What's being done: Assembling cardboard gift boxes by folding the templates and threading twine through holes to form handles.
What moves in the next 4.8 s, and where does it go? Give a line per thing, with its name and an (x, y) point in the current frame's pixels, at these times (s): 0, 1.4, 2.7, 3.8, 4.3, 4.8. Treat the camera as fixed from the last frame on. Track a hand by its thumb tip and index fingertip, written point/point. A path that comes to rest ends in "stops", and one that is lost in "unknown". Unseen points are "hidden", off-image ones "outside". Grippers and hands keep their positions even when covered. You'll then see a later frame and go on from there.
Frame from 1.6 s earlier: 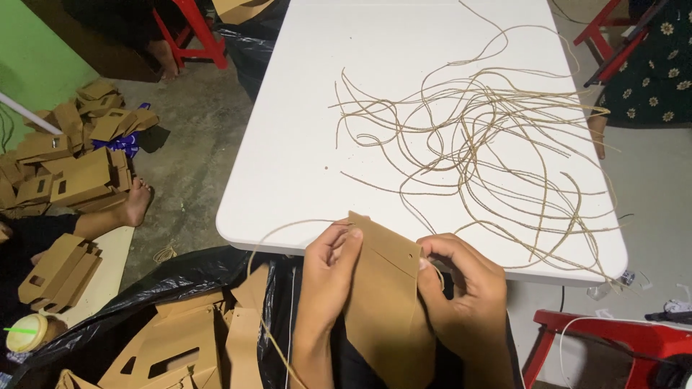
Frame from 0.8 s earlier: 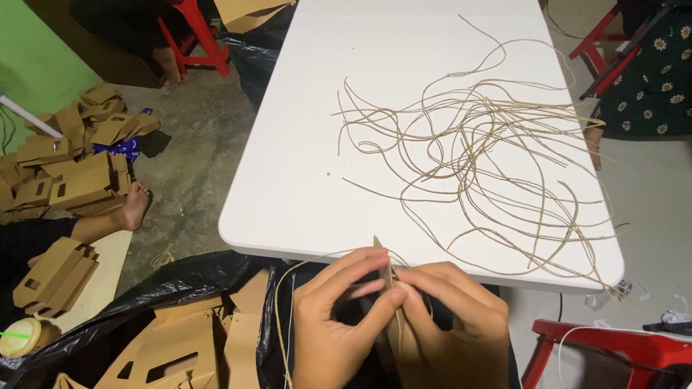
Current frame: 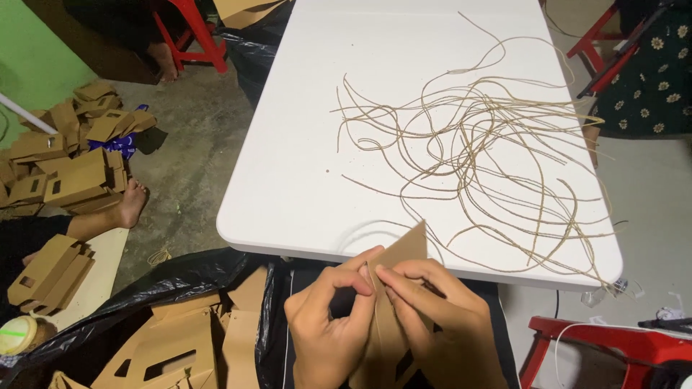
brown cardboard gift box: (394, 308) (394, 325) (412, 332) (319, 199) (351, 184) (356, 192)
piece of brown twine: (378, 224) (380, 230) (491, 295) (296, 306) (401, 275) (465, 282)
left hand: (366, 270)/(368, 292) (378, 268)/(377, 265) (393, 293)/(387, 281) (243, 247)/(251, 225) (300, 245)/(247, 229) (326, 248)/(269, 203)
right hand: (396, 289)/(380, 272) (379, 304)/(394, 249) (446, 277)/(445, 286) (362, 324)/(365, 361) (482, 266)/(453, 219) (582, 288)/(590, 302)

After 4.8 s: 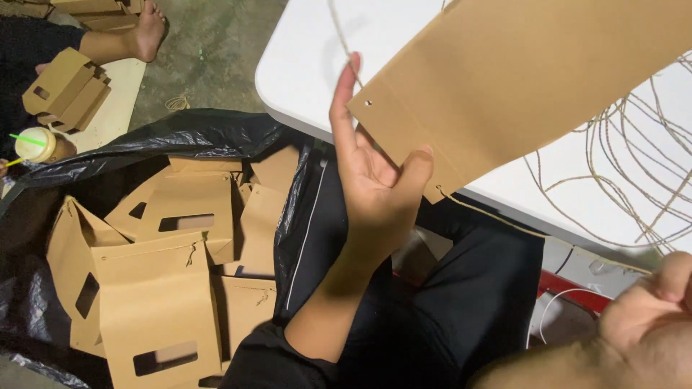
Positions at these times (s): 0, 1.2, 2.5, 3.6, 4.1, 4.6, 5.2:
brown cardboard gift box: (508, 81) (648, 147) (687, 119) (611, 144) (603, 136) (575, 141) (578, 146)
piece of brown twine: (530, 232) (514, 194) (555, 224) (558, 248) (523, 221) (438, 178) (448, 186)
left hand: (423, 155)/(359, 63) (533, 208)/(536, 149) (527, 241)/(588, 195) (541, 268)/(580, 207) (513, 221)/(531, 167) (434, 154)/(418, 112) (434, 158)/(411, 127)
right hand: (691, 286)/(690, 302) (529, 209)/(541, 223) (575, 223)/(558, 250) (557, 275)/(564, 246) (508, 250)/(526, 207) (461, 233)/(469, 201) (467, 230)/(474, 184)

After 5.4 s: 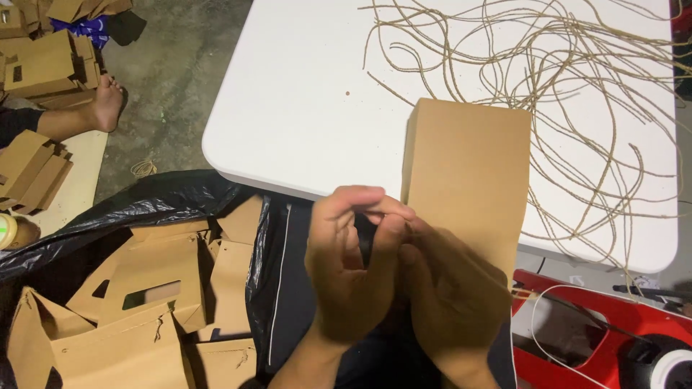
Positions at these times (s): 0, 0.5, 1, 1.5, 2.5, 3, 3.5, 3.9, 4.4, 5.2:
brown cardboard gift box: (467, 189) (478, 188) (483, 195) (483, 195) (483, 195) (483, 195) (494, 181) (484, 175) (497, 171) (495, 173)
piece of brown twine: (404, 224) (421, 231) (393, 224) (415, 248) (417, 239) (415, 262) (399, 237) (404, 234) (438, 266) (456, 275)
left hand: (391, 218)/(373, 196) (401, 218)/(413, 200) (388, 226)/(368, 152) (419, 247)/(377, 153) (421, 253)/(417, 236) (407, 248)/(413, 253) (384, 226)/(379, 228) (401, 212)/(405, 218) (437, 250)/(430, 257) (454, 279)/(456, 274)
right hand: (412, 242)/(403, 220) (434, 232)/(424, 227) (394, 249)/(389, 245) (408, 259)/(407, 270) (418, 269)/(408, 264) (408, 273)/(395, 262) (422, 250)/(396, 244) (416, 259)/(399, 255) (445, 262)/(451, 238) (456, 270)/(459, 273)

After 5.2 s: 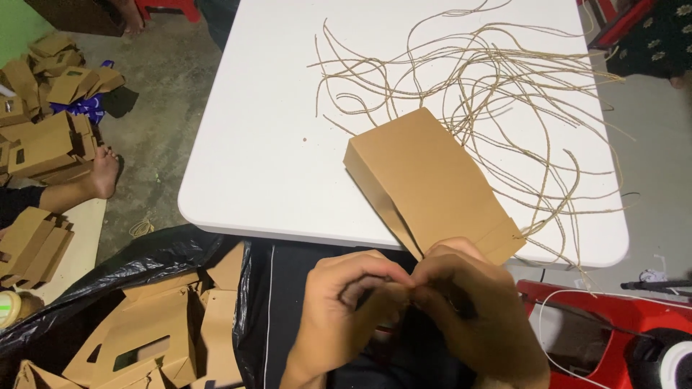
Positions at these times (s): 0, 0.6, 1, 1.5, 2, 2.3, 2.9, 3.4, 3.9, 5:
brown cardboard gift box: (432, 192) (432, 185) (432, 185) (432, 185) (421, 187) (421, 188) (423, 188) (416, 188) (409, 199) (385, 206)
piece of brown twine: (412, 290) (404, 270) (396, 250) (412, 256) (392, 278) (390, 273) (398, 265) (384, 261) (368, 270) (385, 270)
left hand: (409, 294)/(409, 289) (384, 255)/(398, 224) (400, 257)/(394, 221) (391, 267)/(387, 237) (387, 266)/(399, 270) (387, 268)/(386, 267) (360, 250)/(374, 252) (396, 270)/(422, 263) (375, 267)/(392, 284) (387, 282)/(388, 287)
right hand: (413, 285)/(417, 287) (411, 277)/(410, 277) (410, 261)/(410, 271) (414, 261)/(415, 271) (402, 274)/(409, 284) (399, 267)/(403, 286) (426, 271)/(460, 282) (402, 269)/(421, 296) (388, 289)/(382, 272) (449, 306)/(451, 247)

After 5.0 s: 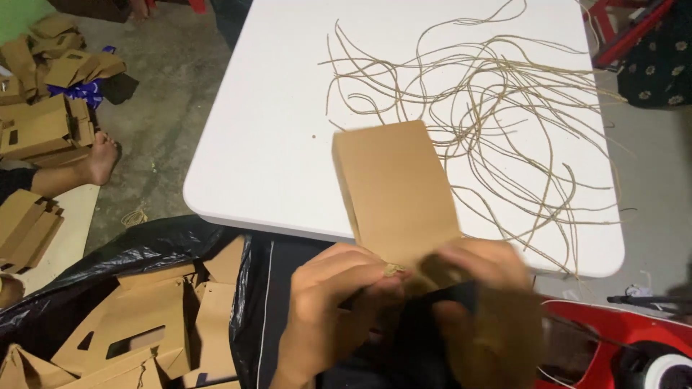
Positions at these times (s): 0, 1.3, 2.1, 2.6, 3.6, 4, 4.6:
brown cardboard gift box: (398, 205) (407, 186) (426, 192) (402, 231) (308, 323) (364, 379) outside
piece of brown twine: (394, 269) (419, 257) (422, 346) (357, 344) (557, 307) (551, 337) (536, 379)
left hand: (396, 280)/(395, 286) (404, 271)/(423, 278) (420, 297)/(429, 311) (386, 334)/(426, 302) (456, 358)/(400, 373) outside outside
right hand: (455, 307)/(458, 250) (442, 273)/(435, 249) (400, 305)/(387, 311) outside outside/(662, 225) outside/(654, 244) outside/(677, 273)

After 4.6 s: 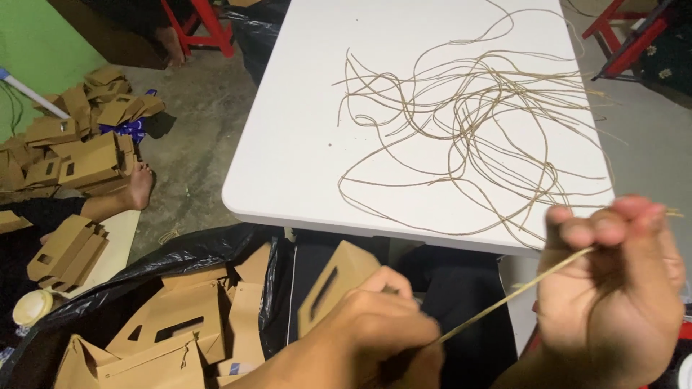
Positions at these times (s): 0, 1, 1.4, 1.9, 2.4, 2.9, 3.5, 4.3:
brown cardboard gift box: (341, 297) (392, 284) (374, 293) (386, 265) (379, 264) (375, 255) (382, 269) (388, 270)
piece of brown twine: (514, 294) (445, 235) (414, 247) (416, 213) (414, 207) (406, 201) (394, 209) (400, 208)
left hand: (444, 343)/(396, 376) (362, 198)/(362, 177) (349, 224)/(343, 202) (362, 222)/(373, 209) (367, 211)/(377, 198) (351, 194)/(371, 194) (366, 204)/(375, 202) (342, 205)/(352, 204)
right hand: (652, 215)/(627, 207) (489, 271)/(478, 254) (429, 258)/(426, 245) (431, 205)/(434, 214) (418, 201)/(423, 202) (417, 191)/(415, 198) (412, 203)/(410, 216) (413, 208)/(421, 210)

